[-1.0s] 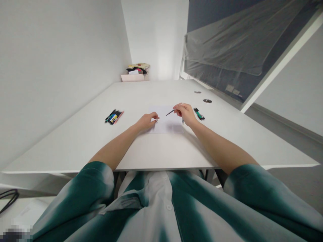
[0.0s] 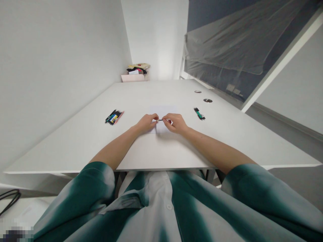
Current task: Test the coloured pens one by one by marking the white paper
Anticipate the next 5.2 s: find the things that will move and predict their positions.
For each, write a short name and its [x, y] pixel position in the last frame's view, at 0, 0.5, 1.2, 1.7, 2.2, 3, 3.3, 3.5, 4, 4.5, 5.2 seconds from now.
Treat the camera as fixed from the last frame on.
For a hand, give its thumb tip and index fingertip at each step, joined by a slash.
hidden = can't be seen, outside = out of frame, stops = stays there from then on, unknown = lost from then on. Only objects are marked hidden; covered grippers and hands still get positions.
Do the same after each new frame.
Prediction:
white pen: [155, 121] [155, 121] [160, 117] [161, 117] [154, 118] [160, 121] [158, 119] [156, 118] stops
right hand: [162, 121]/[161, 123] [162, 121]/[162, 121] [165, 112]/[167, 115] [168, 107]/[167, 116] [176, 111]/[174, 112] [168, 115]/[166, 115] [178, 107]/[174, 109] [177, 113]/[174, 111] [171, 116]/[167, 111] [172, 120]/[169, 119] [169, 121]/[167, 121]

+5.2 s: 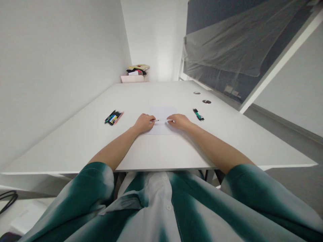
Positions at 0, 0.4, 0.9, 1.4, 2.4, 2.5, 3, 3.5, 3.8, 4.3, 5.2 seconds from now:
white pen: [154, 120] [161, 121] stops

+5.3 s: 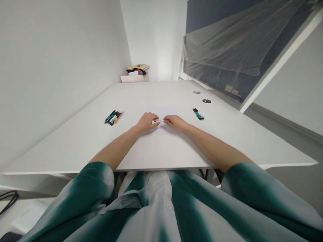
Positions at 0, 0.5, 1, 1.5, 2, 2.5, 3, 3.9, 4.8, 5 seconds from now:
white pen: [161, 121] [161, 121] [163, 116] [165, 114] [168, 113] [184, 112] [174, 114] [172, 116] [166, 115] [166, 115]
right hand: [164, 122]/[162, 122] [164, 122]/[162, 121] [171, 110]/[167, 113] [176, 104]/[165, 111] [164, 110]/[162, 116] [176, 112]/[179, 113] [168, 118]/[169, 119] [161, 118]/[164, 120] [174, 107]/[167, 112] [176, 106]/[167, 112]

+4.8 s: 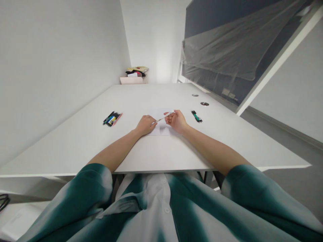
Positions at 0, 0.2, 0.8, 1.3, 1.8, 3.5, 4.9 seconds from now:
white pen: [165, 117] [165, 117] [159, 123] [159, 122] hidden [192, 114] [193, 117]
left hand: [156, 124]/[156, 124] [156, 123]/[156, 123] [152, 122]/[154, 121] [153, 121]/[156, 116] [153, 120]/[151, 108] [151, 121]/[151, 110] [151, 123]/[150, 120]
right hand: [173, 109]/[165, 114] [175, 108]/[166, 114] [163, 128]/[161, 126] [163, 127]/[160, 125] unknown

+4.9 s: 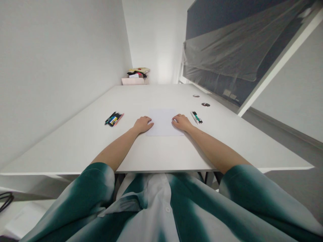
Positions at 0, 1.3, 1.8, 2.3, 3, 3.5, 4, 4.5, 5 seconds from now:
pink pen: [119, 120] hidden [156, 120] [159, 118] [161, 118] stops
left hand: [153, 123]/[151, 121] [133, 118]/[134, 114] [154, 116]/[156, 114] [155, 118]/[154, 117] [154, 119]/[152, 118] [153, 119]/[152, 119] stops
right hand: [173, 122]/[172, 120] [173, 121]/[173, 119] [165, 119]/[163, 121] [168, 122]/[165, 121] [170, 120]/[173, 119] [171, 119]/[172, 118] stops

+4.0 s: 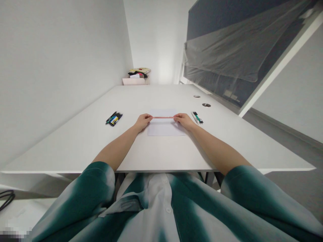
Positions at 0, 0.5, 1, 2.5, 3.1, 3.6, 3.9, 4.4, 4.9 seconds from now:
right hand: [172, 119]/[173, 119] [172, 118]/[174, 119] [172, 117]/[174, 120] [172, 116]/[174, 121] [167, 120]/[166, 121] [166, 120]/[165, 126] [165, 121]/[165, 125] [167, 120]/[167, 124] [167, 121]/[167, 124]

